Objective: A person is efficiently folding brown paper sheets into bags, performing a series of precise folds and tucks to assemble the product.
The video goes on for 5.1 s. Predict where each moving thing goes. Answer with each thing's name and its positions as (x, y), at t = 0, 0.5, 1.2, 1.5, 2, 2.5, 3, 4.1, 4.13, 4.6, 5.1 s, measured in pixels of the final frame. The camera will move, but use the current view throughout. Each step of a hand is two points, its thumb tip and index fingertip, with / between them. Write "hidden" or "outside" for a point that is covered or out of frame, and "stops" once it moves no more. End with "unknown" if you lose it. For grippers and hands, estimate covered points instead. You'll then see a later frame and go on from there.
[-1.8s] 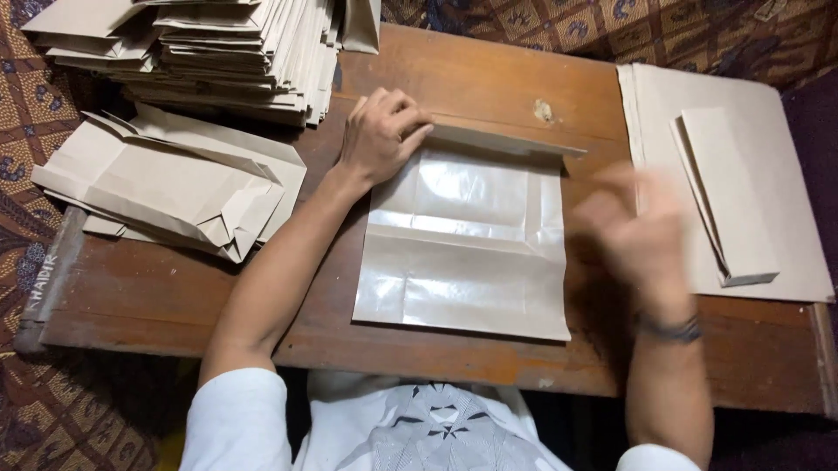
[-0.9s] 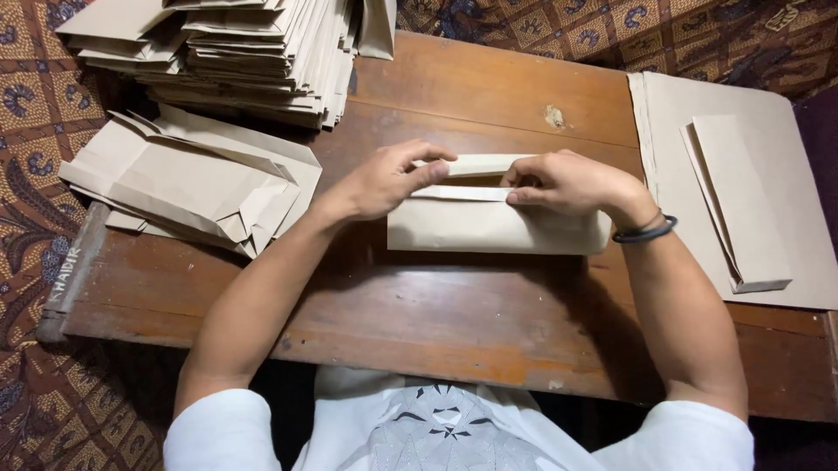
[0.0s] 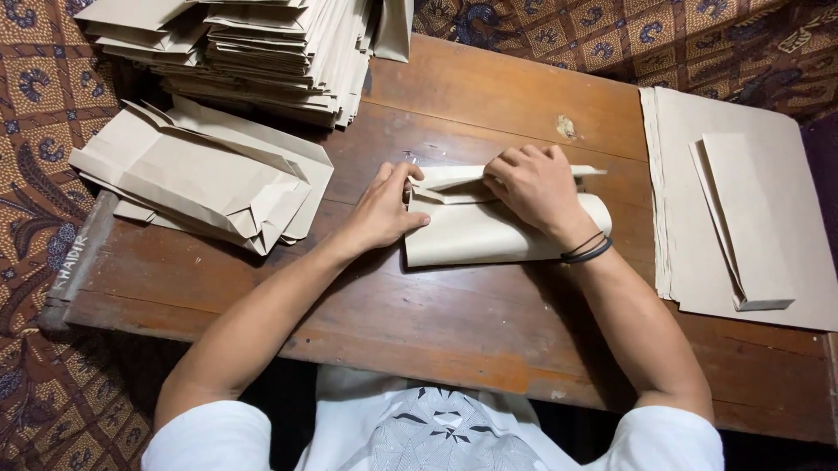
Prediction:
brown paper sheet: (504, 218) (519, 210) (533, 218) (525, 215) (519, 216) (513, 191) (508, 187) (517, 187) (517, 186) (519, 175) (523, 163)
left hand: (425, 224)/(421, 178) (435, 190)/(427, 150) (456, 173)/(460, 150) (447, 168)/(448, 138) (446, 155)/(449, 147) (429, 140)/(433, 133) (420, 136)/(422, 131) (428, 141)/(441, 131) (428, 141)/(440, 131) (443, 141)/(437, 130) (464, 154)/(451, 114)
right hand: (488, 185)/(494, 174) (522, 176)/(526, 173) (535, 179)/(536, 176) (533, 181)/(536, 179) (530, 187)/(535, 178) (607, 173)/(619, 146) (606, 174)/(611, 155) (626, 169)/(622, 158) (627, 168)/(622, 157) (615, 168)/(622, 151) (604, 177)/(617, 149)

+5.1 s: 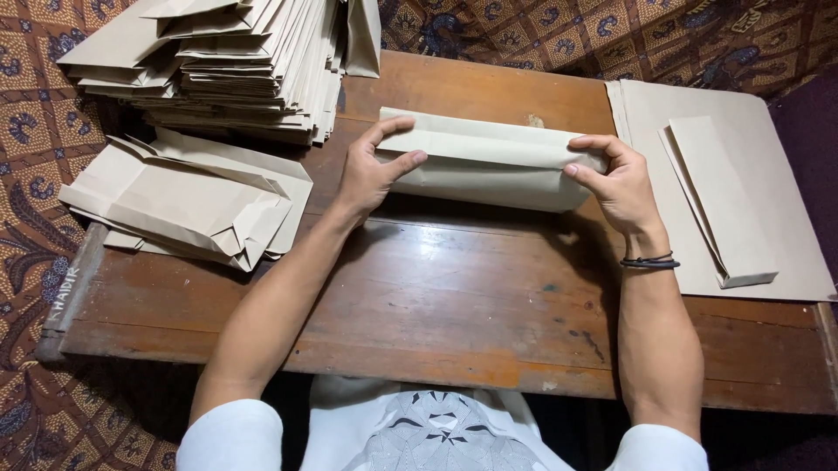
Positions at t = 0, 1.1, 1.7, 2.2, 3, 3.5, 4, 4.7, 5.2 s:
brown paper sheet: (487, 161) (485, 153) (492, 168) (487, 174) (528, 176) (524, 205) (534, 163) (594, 96) (525, 135)
left hand: (428, 157)/(413, 121) (406, 144)/(377, 132) (425, 177)/(418, 166) (417, 176)/(411, 164) (414, 225)/(421, 201) (409, 253)/(428, 225) (413, 216)/(419, 198) (403, 169)/(391, 159) (417, 164)/(409, 115)
right hand: (566, 167)/(576, 140) (566, 157)/(585, 146) (575, 167)/(584, 155) (564, 179)/(569, 167) (610, 236)/(609, 217) (617, 248)/(609, 198) (620, 215)/(625, 178) (597, 143)/(616, 137) (587, 167)/(614, 146)

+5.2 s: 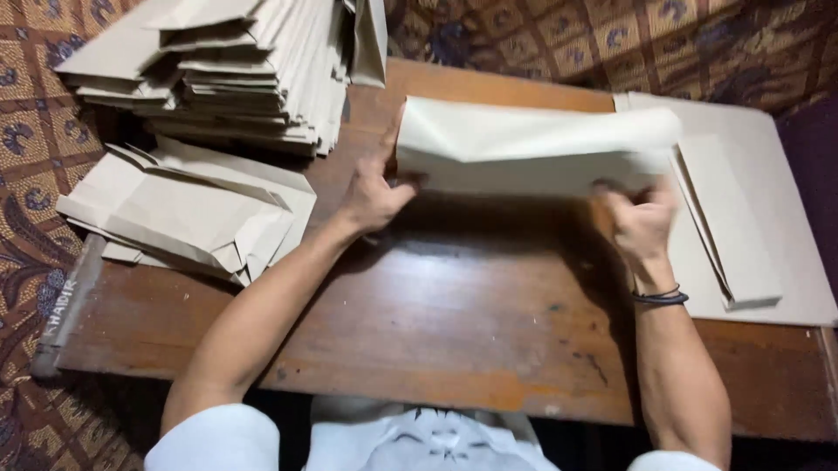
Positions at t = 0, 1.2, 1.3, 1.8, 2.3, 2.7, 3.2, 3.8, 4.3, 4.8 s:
brown paper sheet: (534, 150) (496, 184) (492, 192) (502, 170) (499, 171) (485, 183) (489, 177) (507, 224) (509, 185) (487, 170)
left hand: (424, 177)/(417, 127) (406, 171)/(393, 133) (404, 178)/(391, 138) (417, 166)/(395, 110) (406, 159)/(371, 115) (391, 152)/(364, 113) (398, 146)/(376, 126) (412, 194)/(410, 176) (403, 180)/(398, 161) (406, 164)/(394, 154)
right hand: (597, 184)/(625, 163) (566, 184)/(580, 168) (562, 189)/(575, 173) (582, 191)/(594, 176) (585, 196)/(595, 182) (577, 193)/(584, 189) (580, 201)/(581, 174) (584, 191)/(572, 173) (597, 195)/(574, 187) (575, 190)/(577, 178)

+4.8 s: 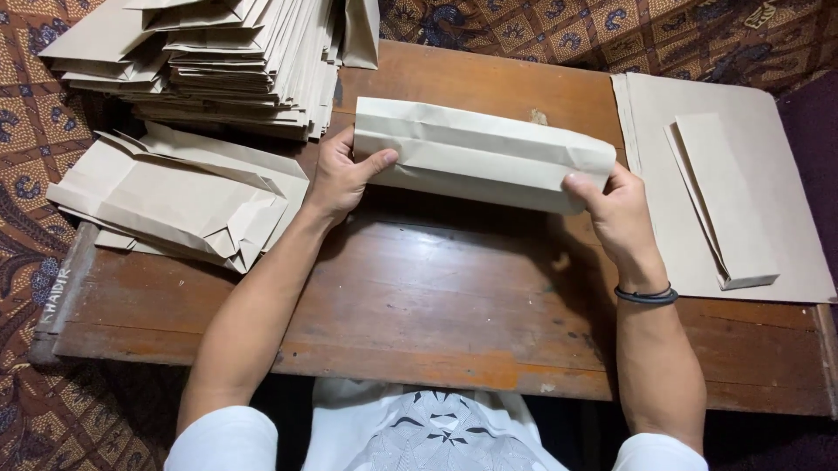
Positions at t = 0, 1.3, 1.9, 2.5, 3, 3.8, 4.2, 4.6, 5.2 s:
brown paper sheet: (482, 156) (493, 171) (491, 178) (494, 170) (488, 181) (478, 201) (480, 204) (478, 211) (477, 222)
left hand: (399, 151)/(387, 141) (405, 161)/(383, 95) (405, 157)/(407, 117) (409, 169)/(417, 115) (413, 172)/(384, 94) (399, 179)/(392, 113) (407, 192)/(413, 137) (414, 197)/(418, 176) (401, 191)/(416, 165)
right hand: (571, 175)/(573, 163) (592, 172)/(633, 127) (578, 180)/(583, 147) (585, 173)/(586, 151) (576, 184)/(575, 165) (569, 194)/(556, 177) (569, 203)/(551, 189) (564, 213)/(541, 201) (558, 217)/(538, 205)

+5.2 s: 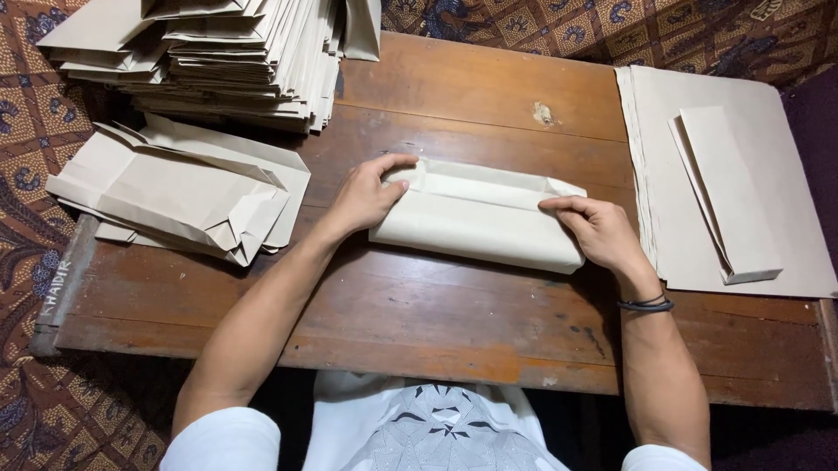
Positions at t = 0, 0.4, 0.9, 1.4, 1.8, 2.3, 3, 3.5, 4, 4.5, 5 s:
brown paper sheet: (479, 215) (472, 213) (487, 187) (493, 200) (494, 198) (492, 199) (486, 204) (495, 202) stops
left hand: (403, 183)/(418, 157) (401, 190)/(413, 170) (402, 175)/(410, 141) (405, 187)/(417, 168) (412, 182)/(418, 174) (410, 187)/(410, 181) (463, 257)/(457, 243) (434, 262)/(446, 231) (451, 247)/(464, 238) (452, 247)/(448, 223) (514, 177)/(487, 161)
right hand: (561, 209)/(540, 197) (555, 221)/(536, 211) (562, 202)/(549, 191) (561, 214)/(546, 201) (558, 213)/(543, 205) (551, 225)/(545, 218) (491, 212)/(494, 194) (494, 219)/(495, 197) (499, 216)/(496, 197) (498, 215)/(493, 197) (502, 217)/(498, 201)

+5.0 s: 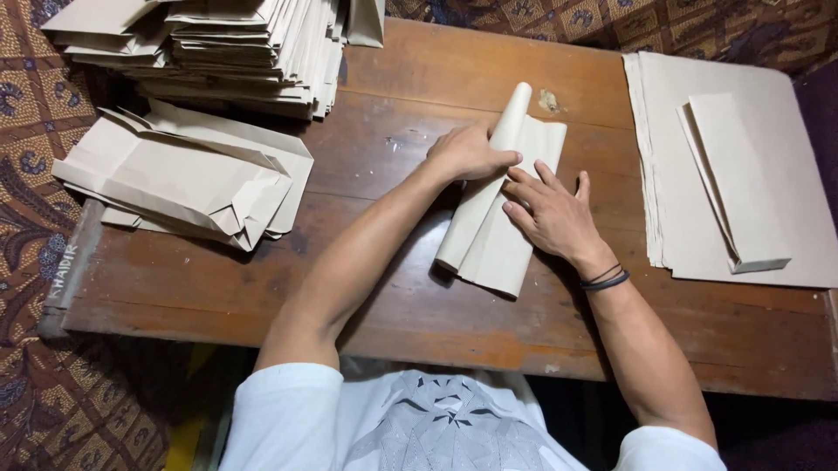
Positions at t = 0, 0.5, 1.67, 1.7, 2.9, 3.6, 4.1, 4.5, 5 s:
brown paper sheet: (503, 194) (500, 196) (492, 197) (491, 196) (492, 194) (492, 193) (492, 191) (480, 171) (477, 163)
left hand: (518, 164)/(492, 149) (514, 167)/(490, 132) (493, 178)/(496, 151) (493, 179)/(495, 150) (504, 208)/(500, 179) (505, 214)/(494, 182) (499, 206)/(491, 168) (487, 192)/(478, 141) (482, 191)/(473, 137)
right hand: (506, 206)/(502, 190) (505, 205)/(498, 187) (504, 204)/(496, 185) (504, 204)/(495, 185) (513, 203)/(509, 180) (513, 202)/(509, 180) (512, 200)/(509, 177) (488, 175)/(485, 154) (481, 170)/(477, 145)

